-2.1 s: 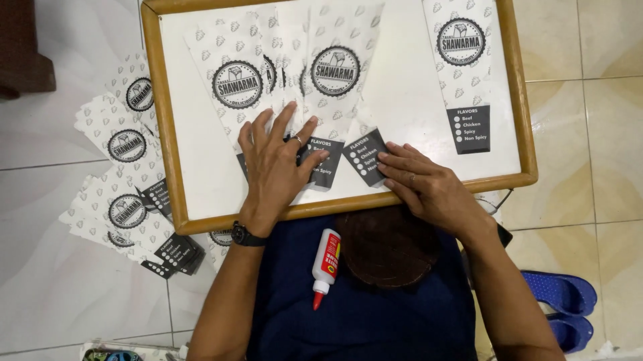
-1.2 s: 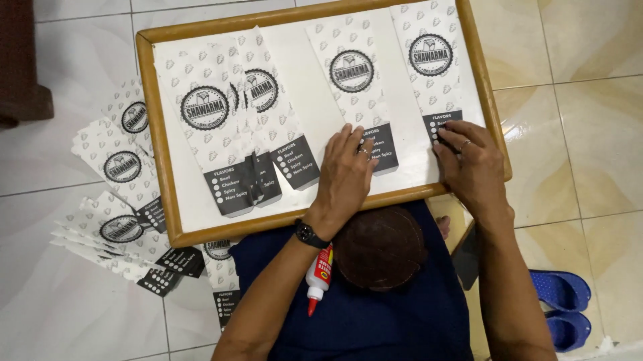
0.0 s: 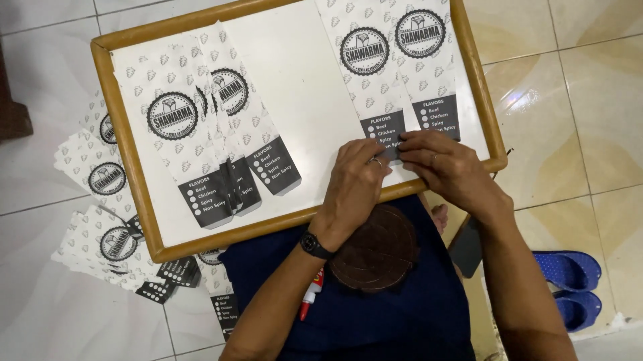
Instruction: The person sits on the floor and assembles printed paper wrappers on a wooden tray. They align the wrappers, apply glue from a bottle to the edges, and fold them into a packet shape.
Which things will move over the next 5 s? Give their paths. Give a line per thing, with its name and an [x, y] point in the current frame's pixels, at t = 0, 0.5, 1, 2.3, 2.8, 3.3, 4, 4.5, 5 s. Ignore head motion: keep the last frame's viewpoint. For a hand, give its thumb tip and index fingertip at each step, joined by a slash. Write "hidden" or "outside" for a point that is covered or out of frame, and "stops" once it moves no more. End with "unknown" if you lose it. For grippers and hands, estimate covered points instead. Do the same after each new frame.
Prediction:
left hand: [390, 166]/[386, 163] [391, 167]/[386, 163] [387, 163]/[383, 163] [375, 163]/[384, 152] [383, 160]/[390, 140] [387, 158]/[390, 137] [374, 152]/[388, 135] stops
right hand: [402, 161]/[397, 157] [402, 159]/[402, 157] [403, 154]/[404, 154] [416, 158]/[404, 151] [434, 144]/[432, 130] [429, 133]/[436, 120] [435, 128]/[441, 119] stops

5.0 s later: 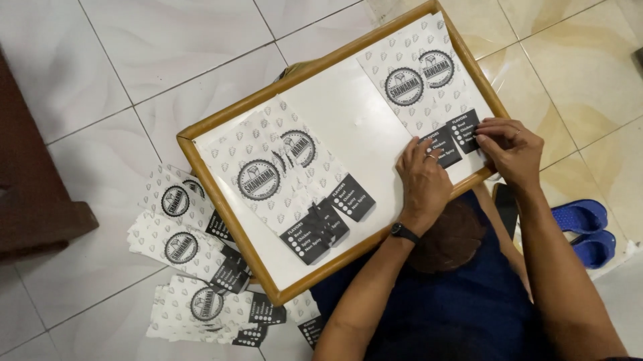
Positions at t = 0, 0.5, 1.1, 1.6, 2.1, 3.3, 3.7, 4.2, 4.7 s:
printed shawarma paper wrapper: [312, 160] [312, 160] [312, 160] [312, 160] [361, 129] stops
left hand: [433, 166]/[439, 152] [441, 163]/[438, 148] [440, 167]/[436, 148] [358, 196]/[353, 179] [398, 192]/[395, 187] [402, 197]/[398, 197] [405, 199]/[399, 197] [402, 195]/[396, 197] [399, 194]/[396, 201]
right hand: [476, 135]/[480, 129] [472, 143]/[477, 132] [464, 150]/[467, 127] [462, 149]/[460, 139] [412, 189]/[412, 189] stops

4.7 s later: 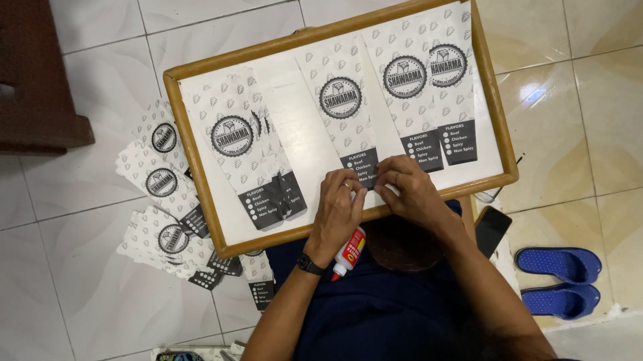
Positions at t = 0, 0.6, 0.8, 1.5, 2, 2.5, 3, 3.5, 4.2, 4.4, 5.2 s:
printed shawarma paper wrapper: [346, 116] [346, 117] [350, 115] [368, 109] stops
printed shawarma paper wrapper: hidden hidden hidden hidden [324, 129] [309, 126] stops
printed shawarma paper wrapper: hidden hidden hidden hidden [312, 128] [250, 142] stops
printed shawarma paper wrapper: [239, 152] [239, 152] [239, 152] [239, 155] [289, 138] [221, 153] stops
left hand: [364, 190]/[360, 195] [358, 193]/[362, 180] [362, 192]/[365, 173] [289, 197]/[290, 171] [324, 181]/[328, 152] [323, 199]/[326, 195] [336, 206]/[334, 202] [337, 205]/[332, 203] [336, 206]/[332, 201] [336, 205]/[332, 202] [333, 199]/[328, 202]
right hand: [376, 185]/[380, 187] [387, 186]/[380, 183] [436, 174]/[421, 160] [413, 177]/[414, 168] [339, 197]/[329, 191] [337, 197]/[329, 188] [344, 199]/[342, 196] stops

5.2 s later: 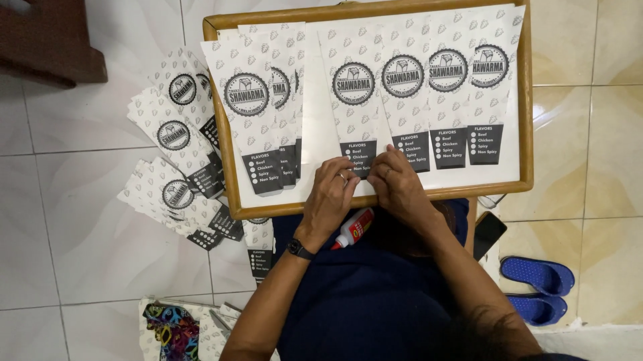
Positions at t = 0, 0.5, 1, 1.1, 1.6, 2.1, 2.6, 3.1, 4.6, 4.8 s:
printed shawarma paper wrapper: [355, 102] [355, 101] [355, 100] [356, 100] [356, 101] [367, 101] stops
printed shawarma paper wrapper: [298, 103] [298, 103] [298, 103] [298, 103] [298, 103] [298, 103] [298, 103] [349, 108] [331, 105] [331, 104]
printed shawarma paper wrapper: [282, 107] [282, 107] [282, 107] [282, 107] [282, 107] [282, 107] [282, 107] [325, 112] [281, 112] [281, 112]
printed shawarma paper wrapper: [250, 113] [250, 113] [250, 113] [250, 113] [250, 113] [250, 113] [250, 113] [288, 118] [251, 117] [251, 117]
left hand: [359, 178]/[353, 180] [358, 179]/[355, 178] [357, 179]/[353, 183] [356, 178]/[351, 180] [348, 179]/[357, 167] [361, 176]/[371, 161] [302, 157]/[312, 136] [346, 157]/[345, 133] [335, 183]/[332, 183] [336, 180]/[333, 182]
right hand: [366, 175]/[370, 177] [370, 177]/[372, 176] [367, 177]/[375, 177] [368, 178]/[376, 176] [374, 178]/[373, 173] [413, 167]/[406, 157] [410, 171]/[406, 158] [401, 169]/[398, 159] [341, 183]/[345, 180] [343, 178]/[347, 179]

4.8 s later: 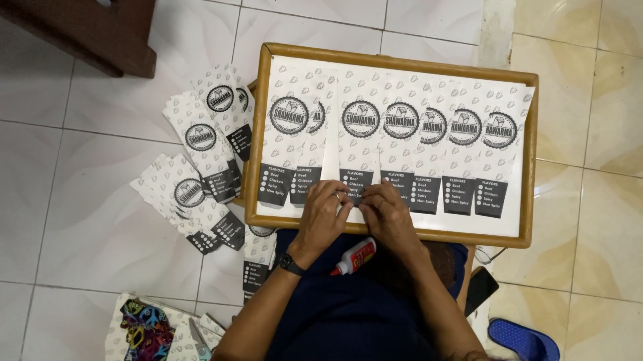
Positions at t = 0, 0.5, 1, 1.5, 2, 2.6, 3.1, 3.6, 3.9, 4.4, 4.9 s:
printed shawarma paper wrapper: [314, 133] [314, 133] [336, 138] [326, 135] [335, 135] stops
printed shawarma paper wrapper: [286, 132] [286, 132] [309, 135] [294, 128] stops
left hand: [351, 204]/[348, 205] [339, 198]/[351, 200] [330, 197]/[340, 179] [332, 192]/[322, 169] [332, 193]/[339, 168] [326, 197]/[325, 190] [321, 206]/[322, 203] [319, 203]/[320, 201] [321, 206]/[320, 201] [320, 202]/[316, 203] [321, 200]/[315, 200]
right hand: [358, 203]/[362, 204] [363, 204]/[362, 202] [365, 205]/[357, 198] [365, 206]/[358, 200] [365, 206]/[359, 202] [364, 204]/[359, 201] [334, 203]/[335, 202] stops

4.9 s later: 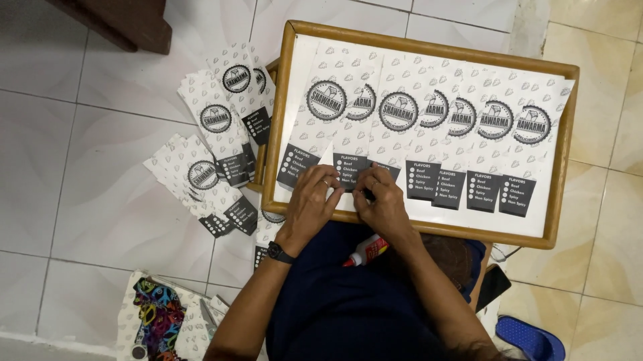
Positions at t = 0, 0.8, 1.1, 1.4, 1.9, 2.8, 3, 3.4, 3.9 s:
left hand: [342, 190]/[336, 190] [341, 189]/[339, 187] [340, 186]/[339, 185] [334, 188]/[341, 185] [308, 176]/[316, 161] [306, 188]/[307, 187] stops
right hand: [354, 190]/[357, 191] [353, 187]/[359, 189] [357, 187]/[362, 186] [358, 189]/[359, 186] [357, 189]/[347, 182] [314, 192]/[318, 188] [313, 193]/[319, 187] [314, 192]/[319, 192] [318, 187]/[324, 190]

